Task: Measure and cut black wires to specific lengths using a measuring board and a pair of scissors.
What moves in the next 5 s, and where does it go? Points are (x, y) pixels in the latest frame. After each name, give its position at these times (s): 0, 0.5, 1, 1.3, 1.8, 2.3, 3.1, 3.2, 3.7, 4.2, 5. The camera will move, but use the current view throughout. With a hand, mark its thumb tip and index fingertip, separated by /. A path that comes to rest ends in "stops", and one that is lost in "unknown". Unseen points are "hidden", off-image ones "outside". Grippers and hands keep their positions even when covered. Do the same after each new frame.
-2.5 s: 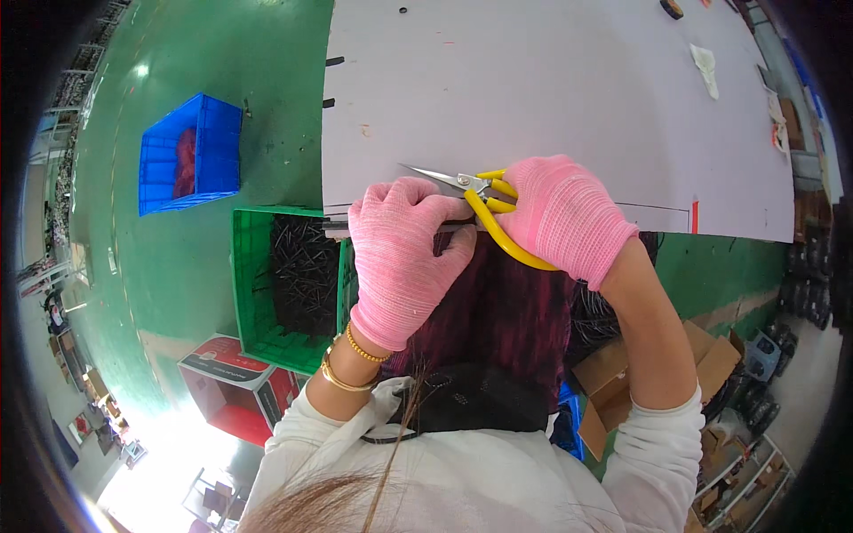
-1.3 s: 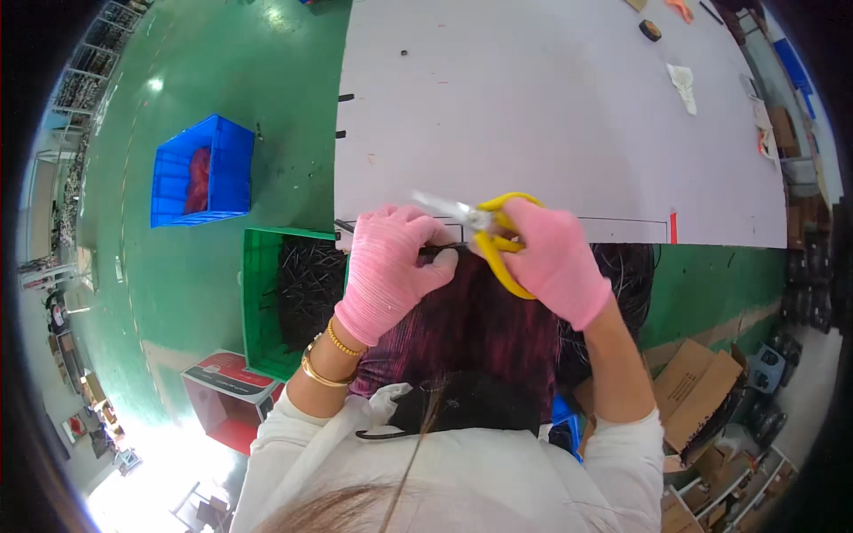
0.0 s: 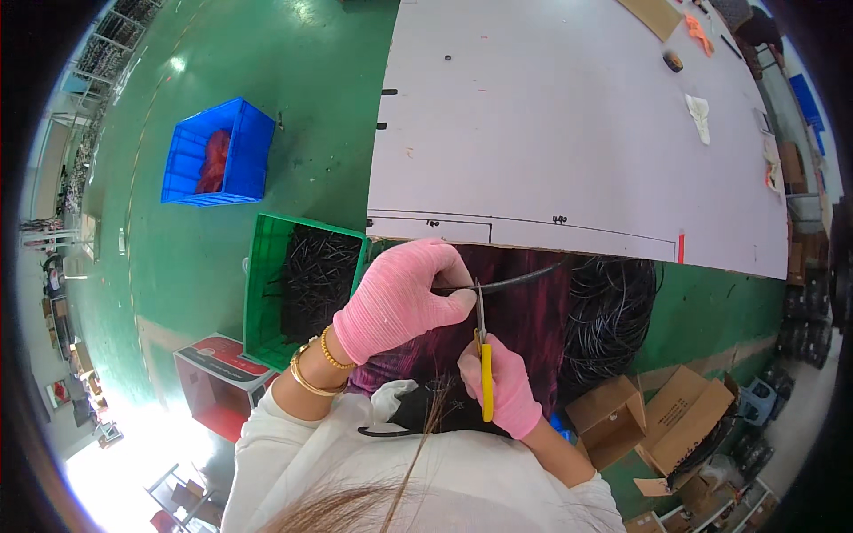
yellow-handled scissors: (484, 346) (489, 354) (539, 302) (494, 305) (550, 309) (544, 258) (544, 255) (544, 255) (544, 256) (543, 254) (523, 227)
long black wire: (509, 282) (528, 278) (493, 302) (438, 306) (459, 275) (488, 252) (497, 254) (498, 254) (497, 255) (497, 254) (487, 245)
left hand: (456, 297)/(454, 289) (460, 310)/(506, 300) (369, 301)/(402, 279) (426, 321)/(434, 283) (416, 267)/(440, 268) (463, 271)/(474, 247) (466, 268)/(479, 240) (466, 269)/(479, 240) (464, 269)/(477, 239) (464, 268)/(478, 242) (459, 255)/(465, 241)
right hand: (484, 337)/(467, 368) (471, 367)/(474, 375) (522, 297)/(519, 284) (482, 311)/(476, 287) (506, 314)/(511, 292) (520, 264)/(518, 249) (524, 263)/(522, 249) (524, 264)/(522, 249) (521, 266)/(522, 249) (531, 264)/(518, 245) (513, 241)/(529, 224)

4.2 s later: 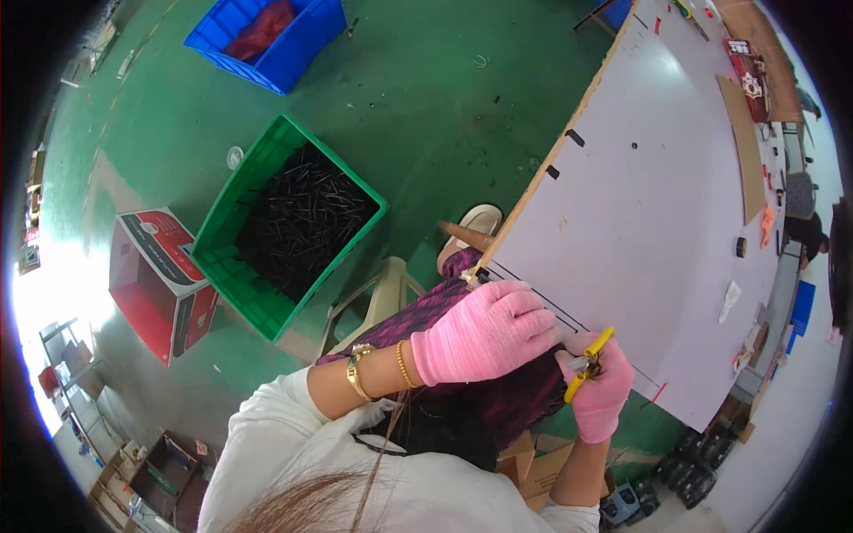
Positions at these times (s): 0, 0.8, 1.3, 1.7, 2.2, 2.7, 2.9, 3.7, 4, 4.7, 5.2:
yellow-handled scissors: (588, 364) (587, 334) (578, 308) (570, 302) (573, 303) (498, 401) (497, 399) (504, 398) (500, 406) (496, 404) (492, 403)
long black wire: (556, 345) (554, 335) (556, 330) (549, 327) (549, 325) (572, 369) (566, 382) (570, 390) stops
left hand: (525, 345)/(553, 333) (526, 330)/(544, 326) (541, 329)/(561, 324) (545, 331)/(557, 324) (538, 325)/(552, 318) (537, 359)/(542, 355) (529, 373)/(536, 365) (539, 385)/(539, 378) stops
right hand: (570, 362)/(575, 346) (574, 341)/(593, 334) (574, 324)/(590, 313) (566, 322)/(583, 303) (574, 320)/(588, 306) (492, 392)/(483, 404) (498, 388)/(477, 403) (471, 401)/(488, 401) (487, 405)/(478, 408) (492, 400)/(471, 407) (464, 406)/(470, 406)

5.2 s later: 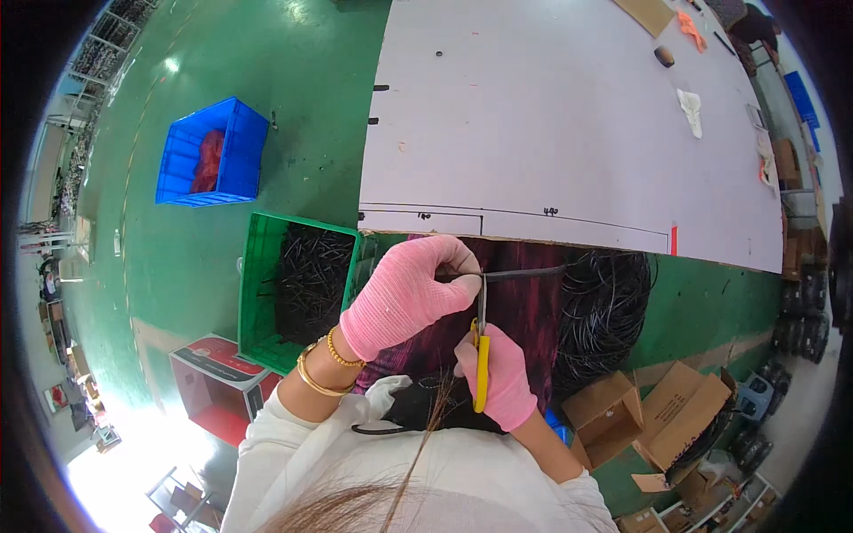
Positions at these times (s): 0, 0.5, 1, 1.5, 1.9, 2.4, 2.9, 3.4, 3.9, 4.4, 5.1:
yellow-handled scissors: (481, 336) (483, 344) (577, 331) (534, 295) (523, 289) (519, 241) (546, 231) (545, 235) (545, 234) stops
long black wire: (513, 272) (532, 274) (533, 278) (478, 287) (459, 269) (471, 248) (501, 242) (501, 245) (441, 226) stops
left hand: (467, 283)/(468, 278) (463, 292)/(507, 288) (462, 298)/(499, 293) (303, 280)/(304, 255) (421, 263)/(437, 252) (451, 256)/(457, 238) (476, 253)/(474, 238) (471, 253)/(467, 243) (479, 251)/(471, 239) (478, 255)/(477, 243) (479, 247)/(474, 231)
right hand: (450, 348)/(463, 347) (454, 352)/(462, 361) (530, 322)/(548, 307) (506, 294)/(514, 280) (496, 288)/(501, 273) (513, 252)/(513, 236) (518, 245)/(533, 231) (524, 254)/(532, 237) (524, 253)/(526, 233) (528, 248)/(525, 231) (526, 241)/(531, 229)

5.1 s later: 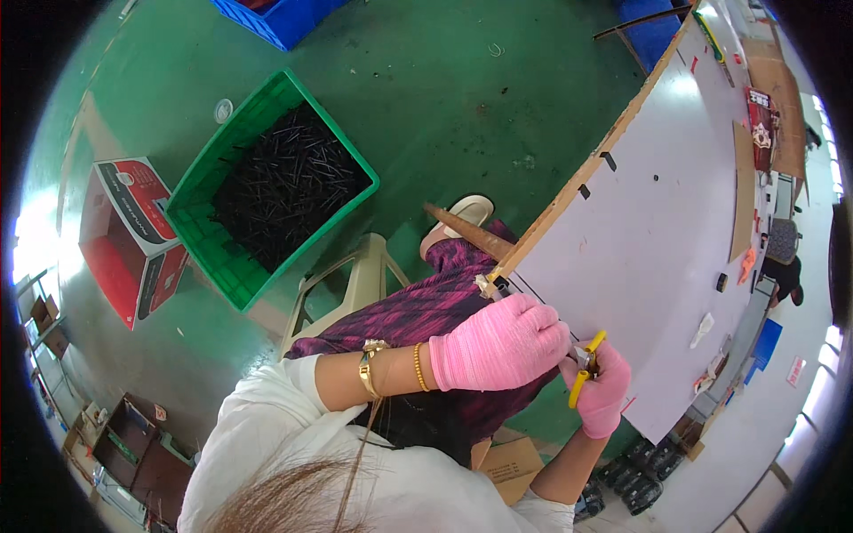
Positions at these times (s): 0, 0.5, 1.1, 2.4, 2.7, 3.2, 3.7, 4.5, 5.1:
yellow-handled scissors: (586, 364) (585, 363) (583, 342) (565, 316) (571, 361) (526, 399) (486, 428) (467, 429) (467, 432)
long black wire: (509, 293) (508, 291) (556, 341) (540, 329) (549, 338) (552, 380) (553, 427) (541, 453) (542, 449)
left hand: (545, 354)/(555, 343) (540, 355)/(547, 346) (535, 338)/(555, 332) (545, 334)/(558, 328) (538, 343)/(540, 331) (531, 361)/(524, 354) (522, 423)/(527, 417) (508, 447)/(514, 446) (507, 444)/(512, 442)
right hand: (565, 360)/(577, 356) (564, 357)/(578, 359) (572, 350)/(587, 345) (566, 334)/(572, 331) (561, 358)/(573, 348) (542, 395)/(564, 391) (498, 419)/(484, 413) (466, 425)/(446, 418) (470, 432)/(441, 422)

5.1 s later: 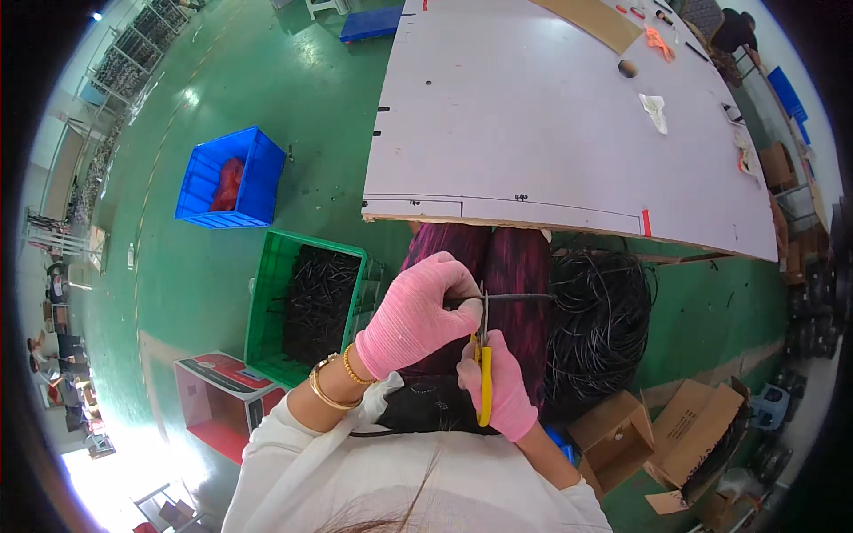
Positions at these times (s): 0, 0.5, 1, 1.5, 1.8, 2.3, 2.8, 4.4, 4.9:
yellow-handled scissors: (484, 349) (485, 353) (484, 359) (543, 320) (551, 290) (524, 216) (494, 209) (501, 215) (540, 236)
long black wire: (514, 296) (519, 297) (522, 297) (509, 303) (514, 282) (506, 215) (478, 214) (489, 218) (526, 238)
short black wire piece: hidden hidden hidden (475, 307) (441, 268) (422, 217) (418, 221) (431, 229) (420, 223)
left hand: (465, 306)/(464, 300) (470, 306)/(495, 289) (463, 316)/(497, 305) (455, 316)/(488, 306) (436, 281)/(451, 257) (455, 228)/(460, 217) (455, 236)/(459, 223) (460, 232)/(459, 223) (443, 233)/(453, 216)
right hand: (475, 342)/(459, 355) (474, 351)/(466, 356) (453, 371)/(471, 372) (505, 317)/(540, 311) (502, 294)/(524, 290) (497, 232)/(512, 232) (480, 226)/(501, 218) (484, 225)/(502, 219) (514, 249)/(527, 241)

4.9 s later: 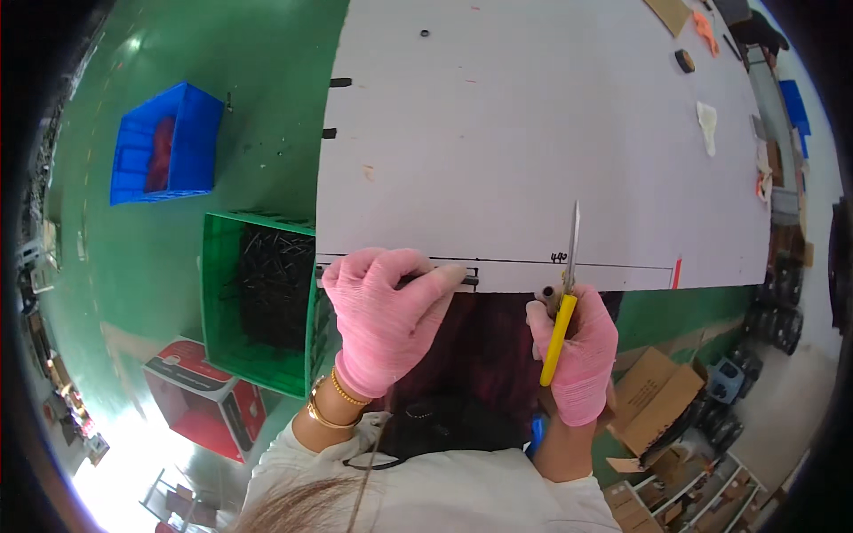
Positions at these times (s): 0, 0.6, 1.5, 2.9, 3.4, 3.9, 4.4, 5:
yellow-handled scissors: (568, 297) (574, 302) (456, 270) (520, 274) (514, 267) (509, 266) (504, 267) (501, 271)
long black wire: (549, 296) (537, 306) (434, 278) (480, 284) (478, 285) (476, 284) (475, 285) (468, 286)
left hand: (440, 290)/(458, 276) (418, 285)/(431, 272) (414, 315)/(433, 290) (460, 317)/(465, 296) (458, 306)/(466, 287) (456, 302)/(463, 283) (454, 303)/(461, 281) (437, 300)/(456, 279)
right hand: (532, 310)/(549, 298) (527, 322)/(542, 303) (446, 300)/(465, 269) (505, 294)/(518, 277) (493, 291)/(513, 274) (491, 290)/(509, 270) (488, 290)/(499, 267) (485, 290)/(513, 272)

